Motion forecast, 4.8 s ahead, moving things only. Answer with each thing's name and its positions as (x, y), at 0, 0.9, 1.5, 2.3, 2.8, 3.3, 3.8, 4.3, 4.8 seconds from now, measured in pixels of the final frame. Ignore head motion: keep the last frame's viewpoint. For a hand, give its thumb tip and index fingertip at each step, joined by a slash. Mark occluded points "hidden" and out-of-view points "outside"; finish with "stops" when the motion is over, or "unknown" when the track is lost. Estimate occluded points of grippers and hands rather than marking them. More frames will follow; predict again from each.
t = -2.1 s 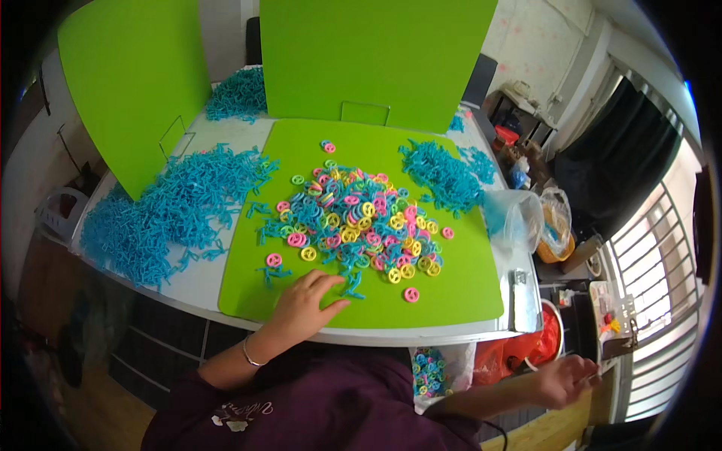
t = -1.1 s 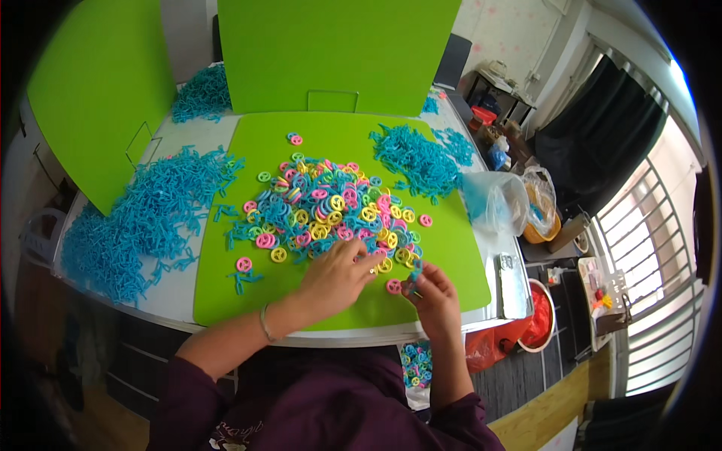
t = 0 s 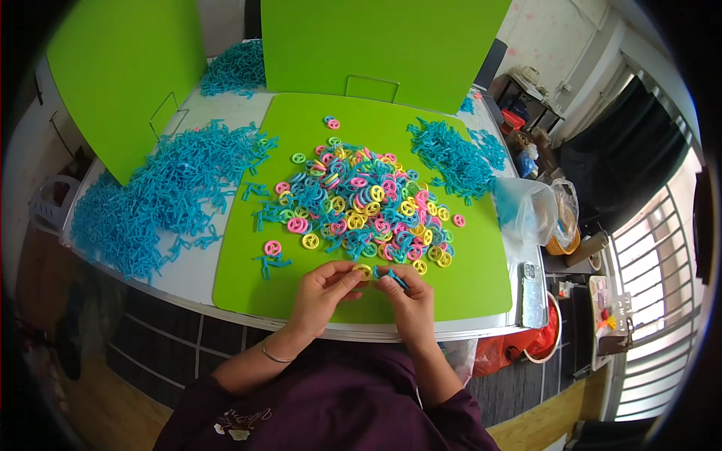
blue plastic forked piece: (390, 276) (373, 287) (374, 288) (373, 287) (368, 298) (387, 287) (382, 290) (368, 287) (373, 289)
yellow plastic wheel: (363, 271) (361, 279) (361, 280) (361, 282) (356, 283) (373, 300) (370, 307) (355, 293) (359, 298)
yellow plastic wheel: (310, 240) (310, 240) (310, 240) (310, 240) (310, 240) (310, 240) (317, 250) (363, 270) (365, 276)
left hand: (354, 274)/(358, 266) (350, 277)/(356, 271) (350, 280)/(356, 271) (350, 282)/(356, 274) (342, 275)/(351, 272) (310, 250)/(307, 236) (316, 253)/(315, 242) (353, 272)/(357, 267) (355, 272)/(359, 269)
right hand: (385, 275)/(381, 266) (370, 294)/(370, 277) (368, 293)/(370, 278) (371, 293)/(371, 276) (383, 308)/(376, 299) (392, 278)/(386, 262) (390, 279)/(385, 268) (375, 284)/(376, 274) (379, 286)/(381, 273)

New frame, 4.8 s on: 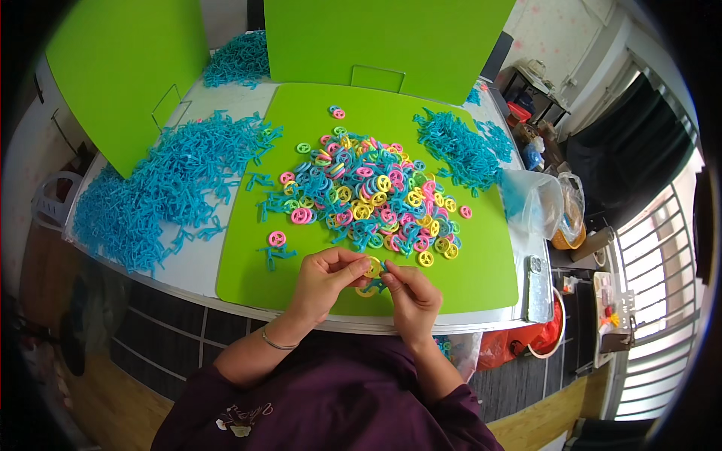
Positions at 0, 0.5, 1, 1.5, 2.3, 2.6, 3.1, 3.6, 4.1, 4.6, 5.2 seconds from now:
blue plastic forked piece: (379, 281) (371, 290) (373, 296) (383, 291) (399, 284) (395, 287) hidden hidden hidden hidden hidden
yellow plastic wheel: (365, 290) (360, 294) (367, 300) (374, 295) (387, 286) (384, 289) hidden hidden hidden hidden hidden
yellow plastic wheel: (371, 267) (367, 271) (372, 273) (375, 274) (400, 274) (398, 276) hidden hidden hidden hidden hidden
blue plastic forked piece: (275, 254) (275, 254) (275, 254) (275, 254) (275, 254) (280, 256) (286, 260) (397, 312) (416, 318) (412, 323) (424, 293)
pink plastic wheel: (404, 272) (404, 272) (404, 272) (404, 272) (404, 272) (404, 272) (404, 272) (404, 272) (384, 270) (361, 257) (367, 275)
left hand: (362, 263)/(365, 260) (360, 265)/(363, 264) (365, 268)/(368, 268) (365, 269)/(368, 268) (281, 266)/(270, 240) (307, 278)/(297, 247) (285, 271)/(276, 256) (393, 293)/(396, 285) (392, 273)/(390, 260) (363, 260)/(361, 250) (365, 275)/(371, 271)
right hand: (386, 277)/(388, 265) (379, 283)/(375, 271) (382, 289)/(375, 280) (384, 289)/(378, 280) (402, 299)/(401, 294) (400, 302)/(398, 296) (477, 359)/(482, 340) (401, 316)/(400, 294) (423, 290)/(421, 283) (426, 338)/(426, 322) (419, 301)/(420, 289)

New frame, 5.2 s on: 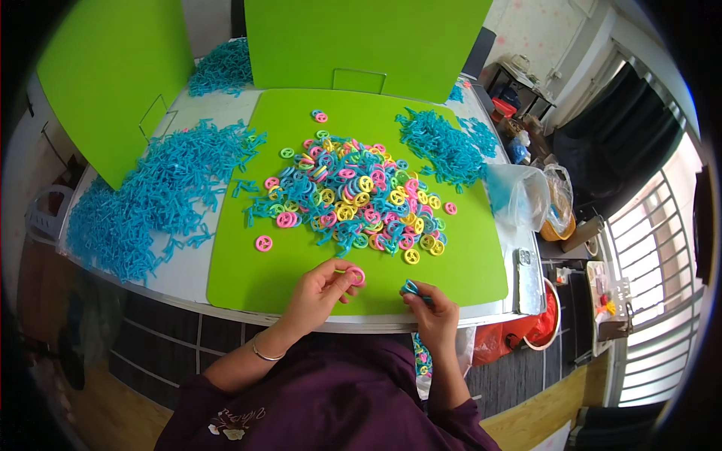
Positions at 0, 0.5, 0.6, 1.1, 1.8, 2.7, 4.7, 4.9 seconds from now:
blue plastic forked piece: (412, 291) (372, 277) (373, 277) (365, 277) (366, 277) (368, 282) (358, 282) (356, 281)
pink plastic wheel: (264, 242) (264, 242) (264, 242) (264, 242) (264, 242) (264, 242) (354, 270) (352, 268)
right hand: (408, 299)/(408, 287) (367, 284)/(365, 275) (368, 283)/(367, 271) (363, 288)/(364, 264) (363, 284)/(356, 277) (361, 289)/(364, 265) (365, 279)/(362, 264) (364, 278)/(360, 262)

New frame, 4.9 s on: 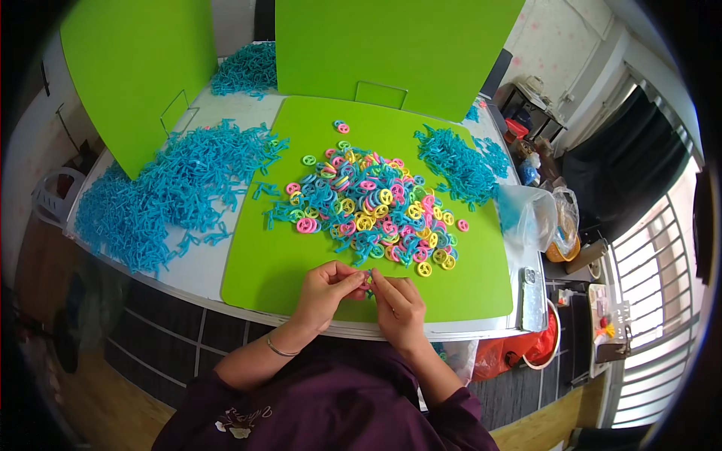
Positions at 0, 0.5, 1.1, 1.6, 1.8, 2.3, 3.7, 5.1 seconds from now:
right hand: (377, 287)/(375, 271) (374, 308)/(357, 290) (382, 285)/(383, 277) (379, 290)/(375, 281) (381, 291)/(375, 283) (381, 288)/(383, 283) stops

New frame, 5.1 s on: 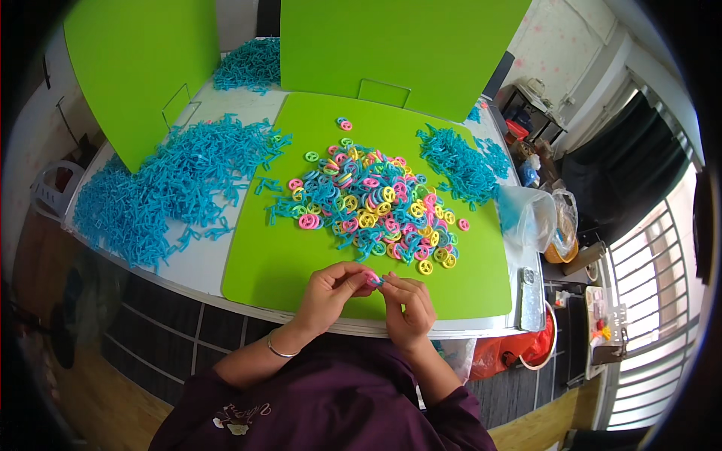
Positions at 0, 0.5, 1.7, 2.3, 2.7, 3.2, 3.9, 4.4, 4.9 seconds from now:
blue plastic forked piece: (379, 281) (372, 281) (380, 281) (380, 287) (372, 286) (384, 290) (403, 297) (385, 312) hidden
pink plastic wheel: hidden hidden hidden hidden hidden hidden (394, 306) (376, 317) hidden
pink plastic wheel: (370, 277) (370, 278) (375, 276) (376, 278) (372, 277) (377, 282) (399, 283) (383, 300) hidden
left hand: (362, 275)/(369, 269) (361, 276)/(368, 271) (364, 278)/(371, 270) (366, 278)/(370, 272) (364, 274)/(371, 272) (369, 287)/(375, 276) (354, 299)/(361, 270) (370, 318)/(385, 301) (342, 409)/(393, 363)
right hand: (385, 285)/(388, 284) (382, 289)/(378, 284) (388, 284)/(391, 283) (388, 286)/(390, 280) (384, 288)/(381, 281) (389, 291)/(385, 284) (403, 309)/(407, 311) (390, 318)/(392, 321) (446, 369)/(449, 349)

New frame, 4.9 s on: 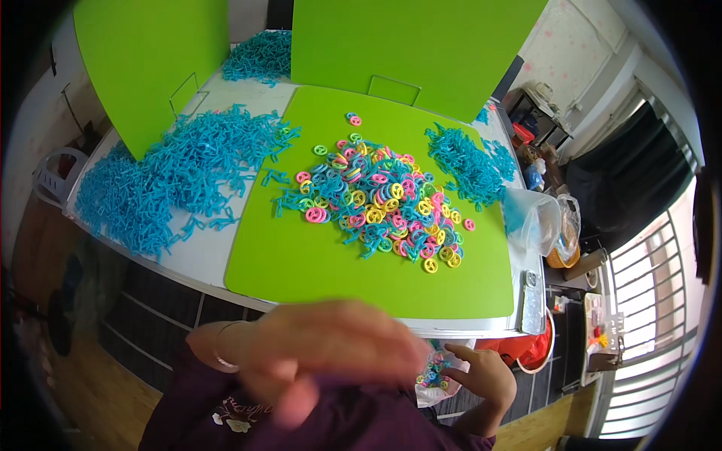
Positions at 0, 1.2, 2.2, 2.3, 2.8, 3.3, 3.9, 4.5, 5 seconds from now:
blue plastic forked piece: hidden (397, 265) (389, 242) (389, 241) (387, 254) (382, 255) (389, 244) (386, 253) (378, 253)
pink plastic wheel: hidden (353, 227) (378, 232) (377, 238) (382, 242) (374, 245) (381, 243) (377, 244) (369, 250)
left hand: (350, 406)/(402, 359) (347, 235)/(349, 219) (372, 235)/(375, 230) (373, 237)/(377, 232) (376, 243)/(380, 236) (371, 242)/(375, 237) (377, 245)/(380, 235) (371, 239)/(377, 237) (367, 240)/(372, 240)
right hand: (446, 369)/(449, 348) (392, 277)/(399, 250) (399, 246)/(396, 236) (396, 244)/(394, 233) (392, 248)/(387, 238) (386, 252)/(381, 245) (390, 251)/(393, 241) (390, 251)/(387, 246) (383, 260)/(384, 254)

